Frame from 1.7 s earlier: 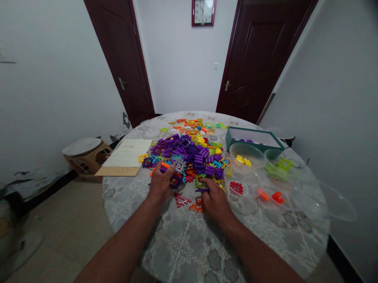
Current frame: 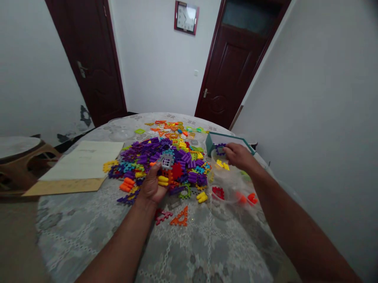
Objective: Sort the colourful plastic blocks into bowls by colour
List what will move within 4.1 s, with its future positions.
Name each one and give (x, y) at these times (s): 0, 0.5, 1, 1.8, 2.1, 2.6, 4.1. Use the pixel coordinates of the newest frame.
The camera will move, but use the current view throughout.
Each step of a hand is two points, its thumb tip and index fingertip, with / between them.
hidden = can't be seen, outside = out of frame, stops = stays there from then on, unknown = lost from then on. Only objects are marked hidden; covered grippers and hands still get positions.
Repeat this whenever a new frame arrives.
purple square frame piece: (169, 194) (175, 208) (172, 205) hidden hidden hidden hidden
grey window piece: (167, 161) (167, 162) (166, 161) (176, 165) (184, 168) (184, 169) (201, 141)
teal square frame piece: (169, 153) (169, 154) (169, 153) (178, 158) (183, 161) (180, 161) hidden
red gear piece: (177, 171) (177, 171) (176, 170) (184, 175) hidden hidden (178, 177)
flat orange piece: (170, 178) (171, 178) (170, 178) (176, 182) (181, 185) (180, 184) (175, 181)
small orange tube block: hidden (153, 165) (156, 165) (161, 166) (168, 167) (166, 168) (163, 167)
yellow tube block: (163, 181) (163, 180) (163, 180) (169, 183) (174, 186) (173, 187) (168, 185)
left hand: (163, 163)/(164, 160) (163, 162)/(163, 161) (162, 162)/(163, 162) (173, 166)/(171, 164) (179, 168)/(176, 167) (177, 167)/(176, 167) (174, 167)/(170, 167)
right hand: (225, 151)/(224, 155) (191, 193)/(186, 191) (179, 211)/(178, 212) (223, 144)/(219, 140) (186, 173)/(187, 170) (186, 171)/(186, 169) (204, 134)/(205, 128)

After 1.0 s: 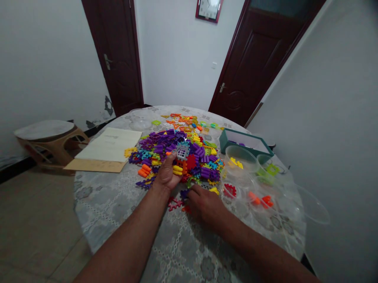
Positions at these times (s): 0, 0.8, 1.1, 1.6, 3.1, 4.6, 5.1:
grey window piece: (182, 152) (192, 157) (199, 160) (199, 161) (216, 136) stops
teal square frame piece: (185, 145) (193, 151) (197, 153) (195, 154) hidden (287, 178) (298, 210)
red gear piece: (191, 162) (198, 167) hidden hidden (192, 168) (196, 174) (197, 175)
flat orange piece: (185, 168) (191, 173) (195, 176) (193, 175) (189, 172) (191, 176) (192, 177)
small orange tube block: (172, 155) (177, 156) (183, 158) (181, 158) (178, 157) (186, 159) (187, 159)
yellow tube block: (178, 170) (183, 173) (188, 176) (186, 177) (182, 175) (186, 178) (187, 178)
left hand: (178, 153)/(179, 152) (188, 157)/(186, 155) (194, 160)/(191, 159) (192, 159)/(191, 159) (189, 159)/(185, 158) (196, 164)/(193, 159) (197, 164)/(195, 159)
right hand: (191, 201)/(189, 201) (241, 141)/(237, 136) (201, 166)/(202, 162) (200, 163)/(200, 162) (220, 129)/(221, 123) (293, 184)/(291, 173) (323, 201)/(315, 189)

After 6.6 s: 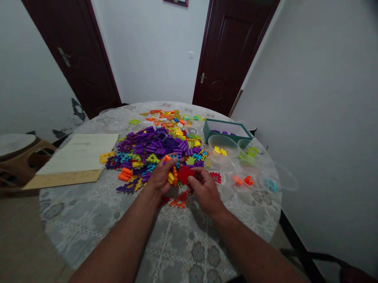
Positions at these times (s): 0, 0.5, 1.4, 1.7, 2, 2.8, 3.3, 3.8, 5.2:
red gear piece: (185, 175) (214, 164) (215, 173) (216, 176) stops
flat orange piece: (175, 176) (176, 177) (203, 168) (244, 165) (245, 168) (246, 178) stops
blue gear piece: (175, 163) (176, 163) (179, 164) (183, 166) (183, 168) (198, 168) (274, 167) (272, 184) (272, 184)
small orange tube block: (167, 158) (167, 159) (169, 158) (174, 161) (174, 162) (177, 164) (180, 164) (185, 171) (246, 174)
yellow tube block: (171, 178) (172, 178) (173, 178) (174, 182) (171, 184) (172, 185) (173, 184) (174, 187) (177, 188)
left hand: (180, 159)/(177, 156) (181, 159)/(176, 157) (182, 159)/(178, 156) (185, 164)/(184, 159) (182, 169)/(187, 159) (189, 170)/(191, 160) (188, 162)/(188, 165) (187, 164)/(192, 170) (189, 174)/(195, 166)
right hand: (190, 178)/(191, 172) (223, 166)/(219, 159) (210, 176)/(205, 163) (250, 166)/(246, 158) (234, 168)/(229, 156) (202, 179)/(201, 167) (278, 171)/(282, 166) (210, 177)/(205, 168) (204, 182)/(196, 176)

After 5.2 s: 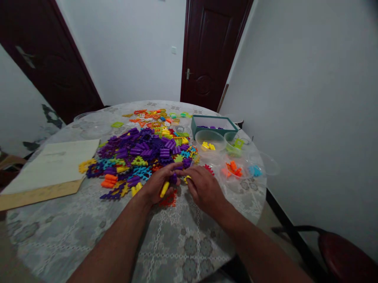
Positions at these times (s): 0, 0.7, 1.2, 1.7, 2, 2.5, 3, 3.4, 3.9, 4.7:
small purple tube block: (174, 179) (173, 178) (174, 181) hidden hidden hidden (198, 147) hidden hidden hidden
yellow tube block: (165, 189) (164, 189) (165, 188) (166, 193) (166, 192) (165, 196) (162, 186) (161, 184) (165, 178) (208, 148)
left hand: (175, 173)/(183, 164) (176, 173)/(182, 165) (179, 176)/(183, 163) (183, 178)/(185, 161) (183, 177)/(185, 161) (183, 183)/(186, 159) (173, 161)/(178, 160) (160, 156)/(171, 160) (153, 153)/(171, 159) (134, 155)/(149, 156)
right hand: (190, 178)/(182, 174) (197, 179)/(199, 172) (195, 178)/(191, 172) (190, 183)/(183, 173) (202, 179)/(196, 172) (182, 190)/(172, 181) (200, 149)/(197, 144) (212, 126)/(210, 120) (165, 188)/(158, 178) (183, 169)/(175, 163)

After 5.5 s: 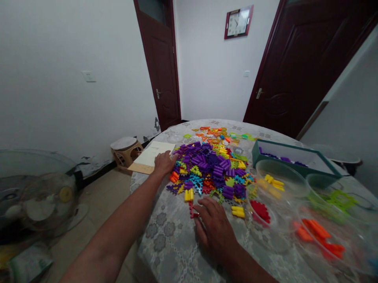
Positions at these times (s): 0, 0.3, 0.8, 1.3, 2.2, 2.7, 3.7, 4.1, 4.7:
orange triple-tube block: (174, 177) (174, 177) (173, 192) (175, 206) hidden hidden (170, 203) stops
left hand: (177, 155)/(171, 153) (184, 158)/(179, 154) (188, 168)/(180, 164) (194, 169)/(183, 168) (197, 180)/(194, 165) (193, 176)/(194, 165) (178, 160)/(175, 154) (184, 158)/(187, 156) (204, 184)/(210, 173)
right hand: (201, 220)/(194, 208) (202, 219)/(195, 208) (198, 220)/(194, 206) (200, 215)/(196, 202) (198, 215)/(196, 202) (198, 215)/(196, 203) (183, 242)/(175, 226) (201, 207)/(196, 198) (222, 197)/(223, 178)

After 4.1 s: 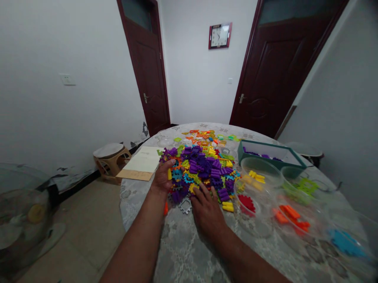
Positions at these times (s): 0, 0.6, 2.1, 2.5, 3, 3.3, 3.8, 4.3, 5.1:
lime green gear piece: hidden (207, 174) (233, 173) (299, 176) (300, 184) stops
purple ridged block: hidden hidden hidden hidden hidden (227, 182) (230, 178) (262, 145) hidden
bunch of orange, teal and yellow blocks: hidden (190, 189) (194, 184) (207, 195) (211, 201) (211, 204) stops
left hand: (176, 161)/(179, 159) (195, 183)/(200, 173) (196, 173)/(200, 174) (213, 182)/(212, 183) (220, 188)/(217, 190) (220, 191)/(219, 191) (219, 188)/(221, 186) (218, 187)/(219, 186) (219, 185)/(222, 187)
right hand: (194, 207)/(188, 198) (212, 194)/(212, 176) (238, 179)/(235, 183) (308, 176)/(305, 172) (318, 177)/(310, 171) (237, 187)/(233, 176) (236, 181)/(234, 179) (263, 145)/(263, 140) (220, 172)/(221, 173)

